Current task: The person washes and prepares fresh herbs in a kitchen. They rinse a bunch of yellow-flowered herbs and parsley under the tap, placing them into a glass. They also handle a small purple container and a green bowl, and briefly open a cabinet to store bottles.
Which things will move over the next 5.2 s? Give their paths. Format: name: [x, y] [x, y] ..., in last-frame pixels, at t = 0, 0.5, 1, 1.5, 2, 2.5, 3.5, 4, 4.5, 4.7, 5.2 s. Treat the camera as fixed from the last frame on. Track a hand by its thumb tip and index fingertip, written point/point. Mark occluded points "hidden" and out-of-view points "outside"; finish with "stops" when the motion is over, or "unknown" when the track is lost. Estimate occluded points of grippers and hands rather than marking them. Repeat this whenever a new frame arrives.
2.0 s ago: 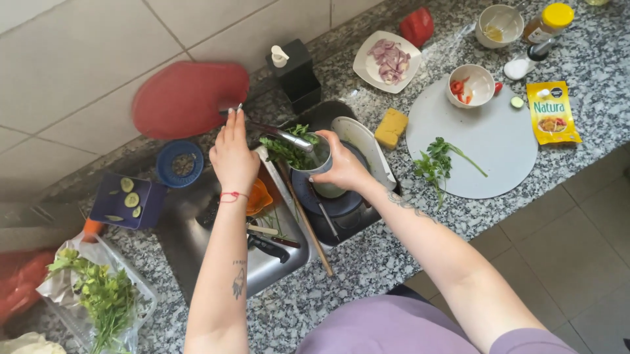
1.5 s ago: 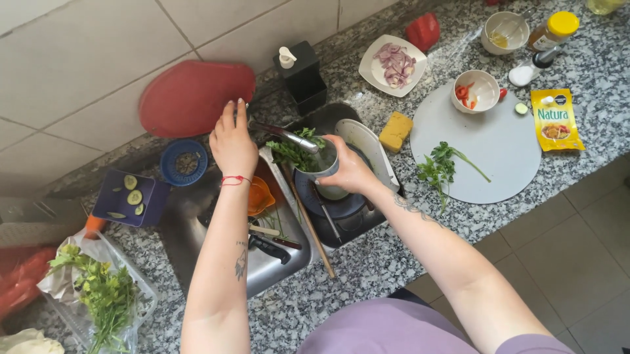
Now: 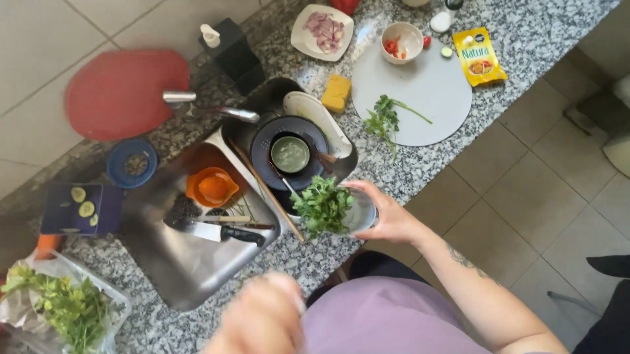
long-stemmed parsley sprig: [392, 108] [392, 108] [388, 107] [396, 137] [373, 211] hidden hidden hidden hidden hidden hidden
small parsley sprig: [379, 128] [379, 128] [379, 128] [379, 128] [379, 128] [376, 123] [359, 195] [382, 153] [407, 174] [397, 178] [368, 181]
right hand: [351, 236]/[343, 184] [407, 154]/[395, 145] [400, 100]/[402, 97] [406, 144]/[400, 136] [393, 218]/[365, 179] [391, 130]/[392, 126] [381, 185]/[376, 190] [365, 178]/[373, 172] [380, 204]/[393, 203] [381, 212]/[377, 216] [387, 191]/[385, 179]

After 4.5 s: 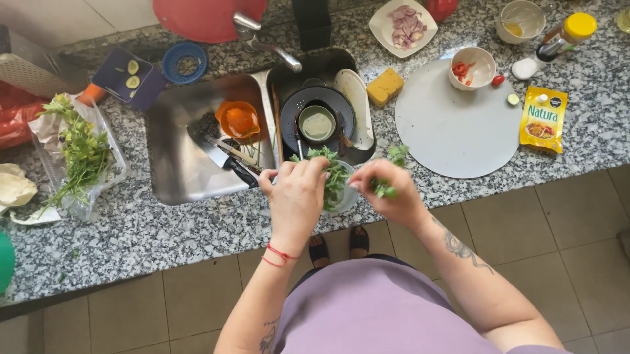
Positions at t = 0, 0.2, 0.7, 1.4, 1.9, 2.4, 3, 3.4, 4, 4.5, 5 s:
translucent glass with parsley: [338, 188] [338, 188] [338, 188] [338, 188] [338, 188] [338, 188] [338, 188] [338, 188] [370, 155] [393, 23] outside
small parsley sprig: [390, 172] [381, 173] [356, 166] [349, 170] [335, 176] hidden hidden hidden hidden hidden hidden
left hand: [323, 172]/[327, 168] [325, 183]/[333, 177] [332, 175]/[332, 175] [325, 179]/[323, 178] [322, 178]/[326, 171] [317, 190]/[317, 182] [310, 187]/[301, 167] [293, 198]/[286, 155] [320, 209]/[316, 172] [296, 193]/[297, 176] [266, 161]/[268, 146]
right hand: [351, 186]/[361, 190] [349, 195]/[343, 196] [366, 182]/[373, 172] [348, 181]/[350, 160] [346, 190]/[348, 190] [339, 188]/[321, 168] [354, 184]/[344, 162] [351, 217]/[352, 171] [351, 184]/[371, 135] [369, 50]/[416, 7] [344, 12]/outside

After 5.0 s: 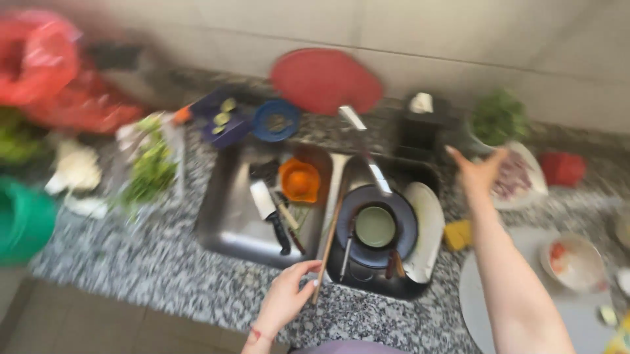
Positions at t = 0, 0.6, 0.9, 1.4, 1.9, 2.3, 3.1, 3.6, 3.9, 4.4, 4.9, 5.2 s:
purple square container: [222, 118] [222, 118] [222, 118] [222, 118] [222, 118] [222, 118] [222, 118] [222, 118] [222, 118] [211, 117] [118, 177] [116, 140]
cucumber slices: [222, 116] [222, 116] [222, 116] [222, 116] [222, 116] [222, 116] [222, 116] [222, 116] [222, 116] [216, 118] [164, 158] [129, 186]
small white cabbage scrap: [87, 206] [87, 206] [87, 206] [87, 206] [91, 206] [84, 210] [155, 213] stops
clear plastic wrap: [123, 238] [123, 238] [123, 238] [123, 238] [123, 238] [123, 238] [121, 252] [123, 245] [128, 212] [126, 211] [123, 221] [121, 219]
left hand: [313, 284]/[321, 264] outside outside [114, 316]/[112, 303] [61, 214]/[60, 205] [51, 218]/[56, 210] [99, 256]/[68, 226] [92, 239]/[76, 238] [111, 215]/[112, 200] [105, 223]/[113, 222] [92, 218]/[87, 206] [78, 221]/[74, 206]
right hand: [452, 149]/[508, 147] [443, 249]/[449, 242] [335, 305]/[336, 296] [177, 235]/[181, 220] [162, 211]/[177, 197] [180, 230]/[192, 219] [167, 201]/[165, 177] [195, 171]/[201, 168] [213, 143]/[232, 150] [204, 133]/[218, 134] [125, 191]/[109, 187] [131, 172]/[126, 147]

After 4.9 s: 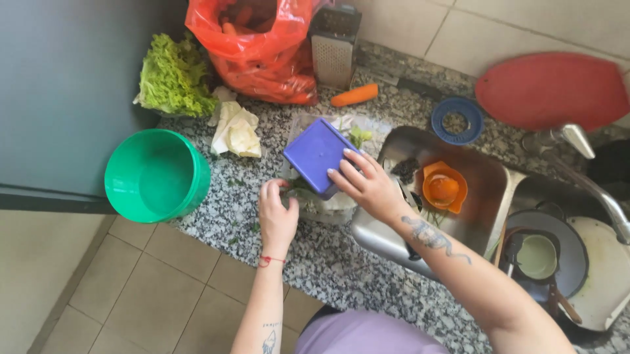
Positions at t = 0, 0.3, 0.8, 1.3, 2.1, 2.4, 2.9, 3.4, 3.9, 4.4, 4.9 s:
purple square container: [322, 157] [345, 121] [395, 118] [373, 161] [431, 139] [413, 112] [400, 99] stops
cucumber slices: [340, 139] [305, 162] stops
left hand: [289, 196]/[287, 183] [280, 198]/[280, 181] [320, 162]/[328, 148] [359, 163]/[360, 152] [311, 182]/[289, 155] [291, 211]/[279, 194] [275, 262]/[268, 249] [318, 265]/[317, 252] [365, 268]/[363, 256] [300, 253]/[298, 239] [236, 135]/[212, 114]
right hand: [339, 176]/[329, 170] [364, 160]/[380, 136] [404, 151]/[419, 131] [375, 208]/[405, 168] [433, 162]/[448, 156] [422, 126]/[421, 138] [417, 207]/[423, 190] [539, 270]/[540, 259] [569, 323]/[566, 310] [498, 279]/[496, 269] [389, 240]/[389, 230]

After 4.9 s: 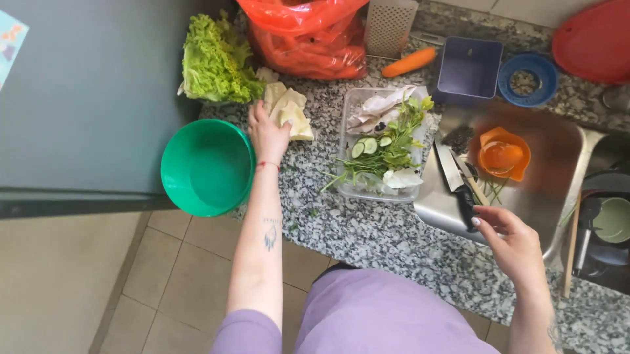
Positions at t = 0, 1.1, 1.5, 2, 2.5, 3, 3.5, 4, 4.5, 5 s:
left hand: [290, 124]/[264, 104] [283, 128]/[278, 107] [264, 162]/[262, 150] unknown
right hand: [479, 222]/[476, 212] [465, 234]/[467, 219] [460, 230]/[459, 215] [503, 258]/[491, 244] [506, 267]/[490, 253] [512, 253]/[498, 238] [496, 247]/[485, 234] [511, 245]/[499, 233] [509, 248]/[500, 232] [526, 260]/[518, 243]

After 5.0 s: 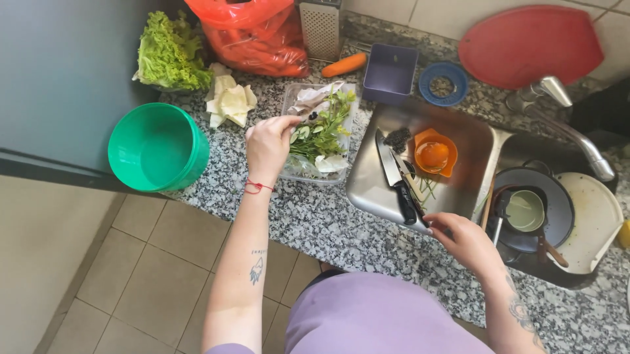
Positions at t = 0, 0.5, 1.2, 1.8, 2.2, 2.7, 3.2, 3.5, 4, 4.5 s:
left hand: [291, 128]/[301, 124] [287, 163]/[288, 130] [301, 229]/[290, 207] [302, 234]/[291, 211] [303, 233]/[291, 211] [303, 233]/[292, 208] [294, 231]/[289, 213] [271, 262]/[269, 251] [246, 302]/[237, 289] [198, 190]/[206, 177]
right hand: [428, 231]/[425, 218] [433, 242]/[430, 228] [428, 262]/[429, 244] [419, 267]/[427, 245] [420, 269]/[428, 245] [422, 267]/[426, 241] [423, 266]/[425, 239] [428, 255]/[429, 232] [387, 247]/[382, 227] [321, 212]/[324, 195]

